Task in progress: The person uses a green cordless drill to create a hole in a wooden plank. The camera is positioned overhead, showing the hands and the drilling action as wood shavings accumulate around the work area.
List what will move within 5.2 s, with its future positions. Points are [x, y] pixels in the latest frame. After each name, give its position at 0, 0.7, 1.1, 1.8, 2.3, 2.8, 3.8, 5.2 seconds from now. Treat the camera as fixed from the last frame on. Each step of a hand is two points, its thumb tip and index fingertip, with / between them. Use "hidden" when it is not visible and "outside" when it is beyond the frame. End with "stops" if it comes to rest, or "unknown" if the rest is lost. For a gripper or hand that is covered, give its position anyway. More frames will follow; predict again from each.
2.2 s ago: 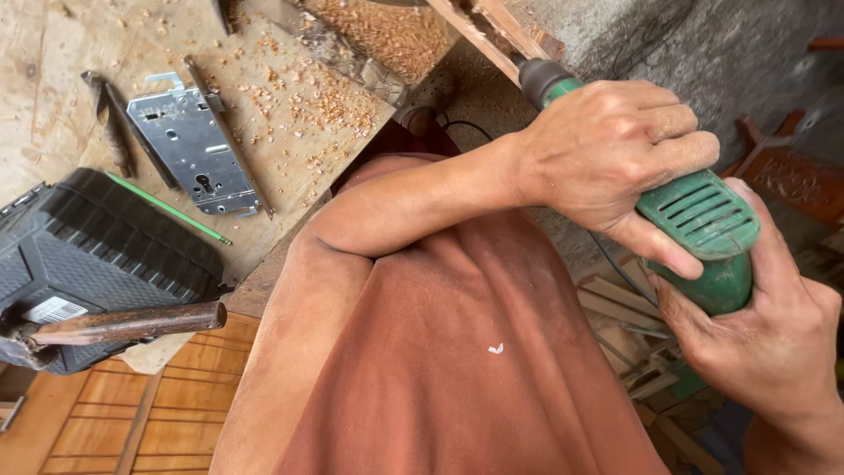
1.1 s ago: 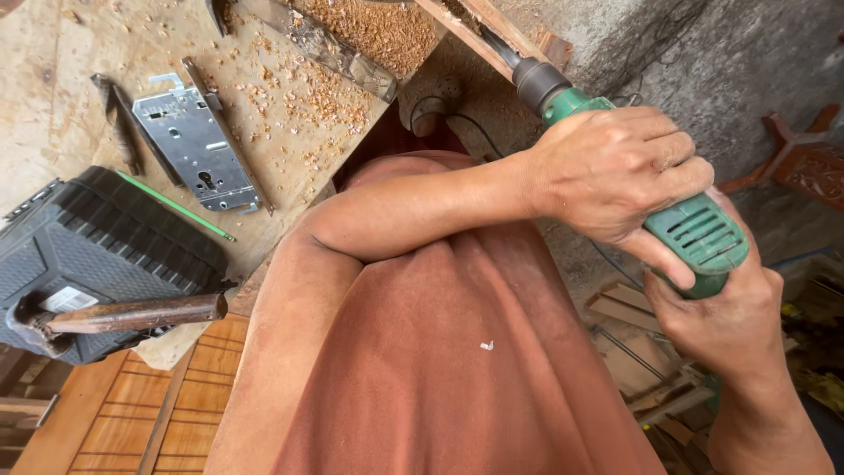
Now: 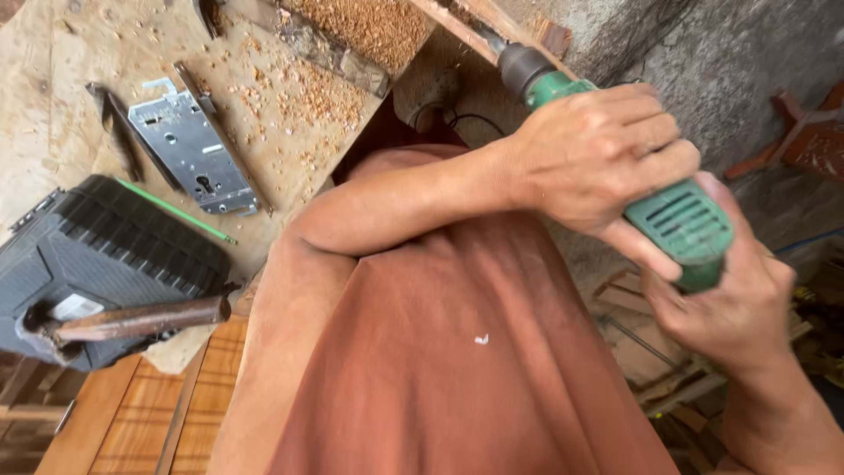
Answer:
green electric drill: [617, 161] [559, 149] [595, 173] [602, 179] [560, 158] [534, 108] [565, 142] [534, 115]
left hand: [665, 292]/[658, 183] [629, 283]/[620, 154] [641, 287]/[634, 176] [637, 293]/[647, 183] [602, 276]/[606, 162] [572, 229]/[564, 104] [607, 268]/[597, 151] [580, 248]/[567, 135]
right hand: [649, 255]/[708, 182] [612, 250]/[664, 167] [629, 255]/[679, 177] [637, 273]/[695, 197] [616, 265]/[662, 175] [615, 237]/[639, 136] [612, 241]/[663, 160] [584, 233]/[634, 135]

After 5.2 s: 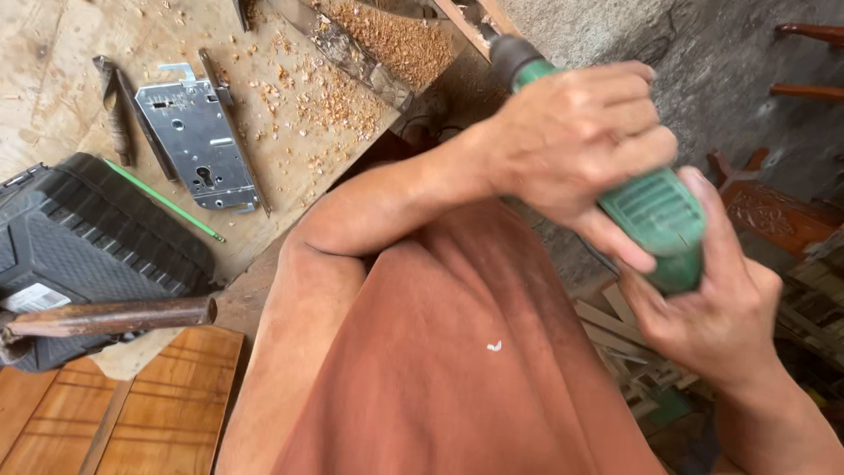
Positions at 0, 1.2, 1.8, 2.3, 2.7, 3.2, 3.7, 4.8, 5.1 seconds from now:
green electric drill: [596, 148] [618, 184] [611, 156] [627, 164] [652, 196] [649, 183] [652, 187] [622, 165] [613, 139]
left hand: [639, 276]/[634, 171] [665, 286]/[665, 190] [648, 275]/[656, 172] [692, 279]/[681, 172] [724, 309]/[720, 204] [708, 278]/[716, 190] [716, 289]/[715, 197] [688, 286]/[679, 190] [695, 257]/[691, 139]
right hand: [625, 261]/[690, 177] [633, 261]/[691, 201] [633, 257]/[697, 189] [642, 263]/[710, 192] [654, 277]/[715, 223] [645, 268]/[693, 200] [655, 272]/[709, 206] [633, 262]/[690, 191] [649, 263]/[717, 167]

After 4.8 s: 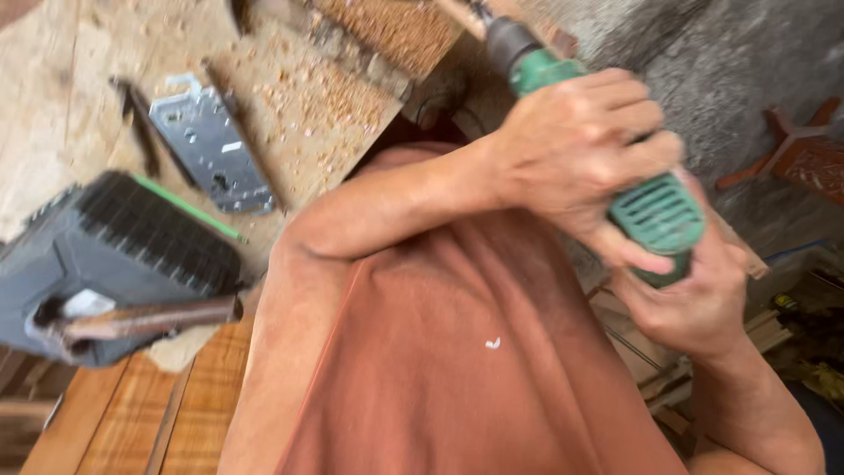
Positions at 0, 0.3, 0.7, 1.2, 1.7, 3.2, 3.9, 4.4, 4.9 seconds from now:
green electric drill: [596, 142] [572, 113] [616, 144] [610, 151] [608, 151] [564, 116] [593, 144] [629, 149] [610, 154]
left hand: [664, 276]/[655, 169] [658, 245]/[648, 109] [681, 296]/[665, 171] [673, 282]/[659, 178] [663, 276]/[660, 162] [642, 249]/[635, 125] [660, 265]/[637, 152] [677, 282]/[672, 168] [665, 283]/[660, 161]
right hand: [615, 250]/[674, 169] [625, 251]/[692, 140] [640, 269]/[688, 197] [626, 257]/[676, 187] [625, 251]/[685, 165] [619, 236]/[665, 144] [631, 245]/[673, 156] [652, 256]/[693, 172] [638, 244]/[690, 153]

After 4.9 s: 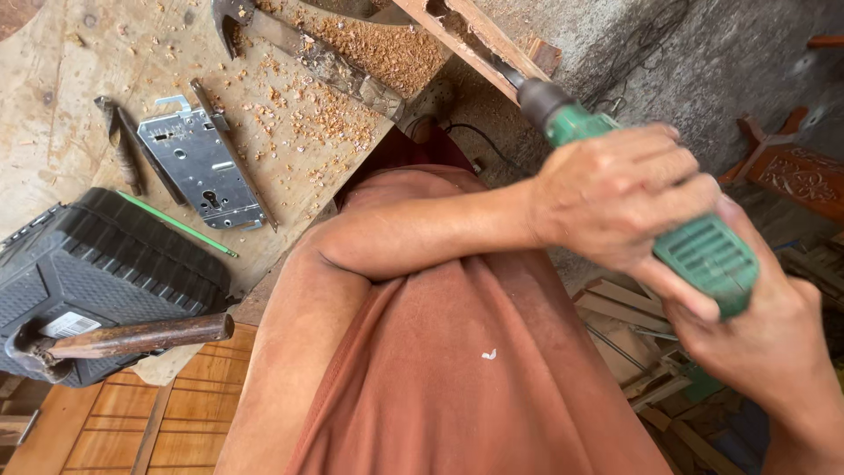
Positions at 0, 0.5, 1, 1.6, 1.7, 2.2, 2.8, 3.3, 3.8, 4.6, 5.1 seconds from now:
green electric drill: [638, 187] [615, 185] [611, 172] [627, 158] [619, 150] [632, 179] [610, 175] [599, 167] [621, 160] [604, 116] [602, 157]
left hand: [706, 319]/[694, 199] [683, 313]/[681, 192] [693, 300]/[681, 185] [698, 298]/[686, 164] [683, 291]/[676, 158] [702, 314]/[694, 186] [683, 303]/[664, 181] [668, 294]/[653, 176] [689, 294]/[676, 165] [675, 265]/[655, 131] [673, 277]/[656, 150]
right hand: [666, 272]/[718, 186] [656, 282]/[724, 193] [661, 269]/[692, 194] [684, 279]/[742, 176] [661, 265]/[721, 167] [673, 280]/[721, 196] [641, 268]/[699, 177] [631, 263]/[690, 174] [665, 277]/[723, 180] [642, 235]/[690, 138] [633, 251]/[680, 156]

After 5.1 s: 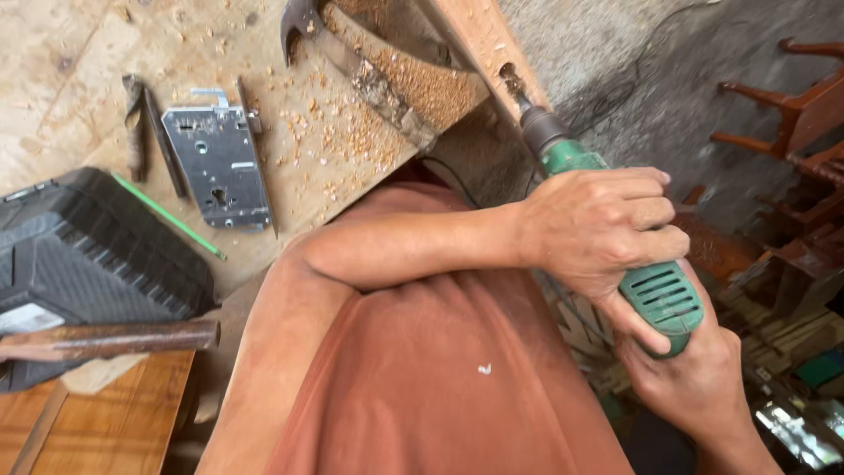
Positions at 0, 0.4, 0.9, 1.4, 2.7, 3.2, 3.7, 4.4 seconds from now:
green electric drill: [613, 224] [615, 216] [609, 221] [618, 242] [613, 228] [610, 219] [604, 228] [604, 219]
left hand: [670, 340]/[666, 232] [660, 331]/[660, 230] [654, 338]/[649, 235] [664, 358]/[659, 251] [658, 340]/[655, 236] [653, 353]/[651, 234] [654, 341]/[652, 239] [644, 340]/[644, 236]
right hand: [622, 307]/[673, 234] [630, 311]/[681, 241] [626, 320]/[677, 252] [634, 344]/[682, 273] [624, 337]/[682, 258] [625, 341]/[692, 258] [616, 329]/[666, 262] [608, 315]/[669, 249]

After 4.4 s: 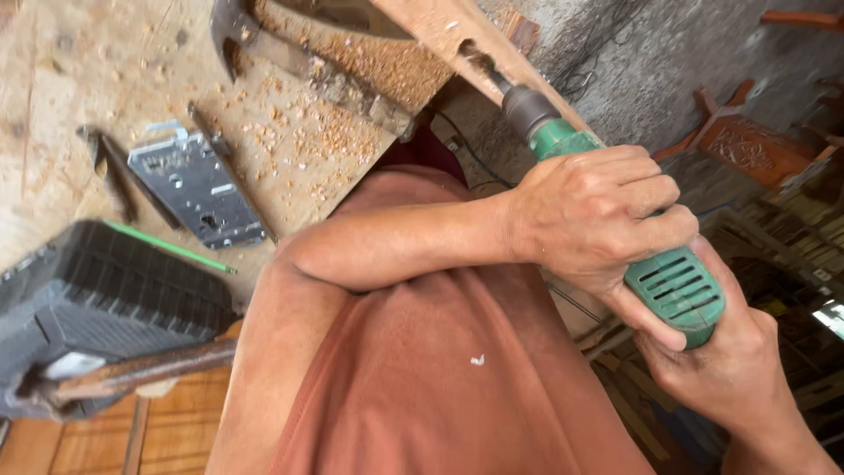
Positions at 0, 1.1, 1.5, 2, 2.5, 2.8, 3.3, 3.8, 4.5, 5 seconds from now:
green electric drill: [615, 211] [597, 209] [605, 216] [604, 203] [599, 194] [589, 204] [605, 211] [596, 204] [607, 222] [614, 233]
left hand: [670, 353]/[660, 235] [651, 341]/[642, 227] [652, 337]/[669, 214] [647, 323]/[653, 213] [634, 333]/[639, 212] [643, 341]/[642, 223] [668, 377]/[669, 243] [635, 333]/[634, 217] [668, 365]/[664, 242] [673, 375]/[675, 251]
right hand: [631, 310]/[693, 234] [623, 314]/[681, 232] [647, 320]/[691, 235] [631, 306]/[680, 227] [633, 317]/[693, 228] [625, 318]/[681, 229] [629, 326]/[672, 247] [626, 329]/[685, 232] [640, 341]/[697, 253] [638, 341]/[670, 271]

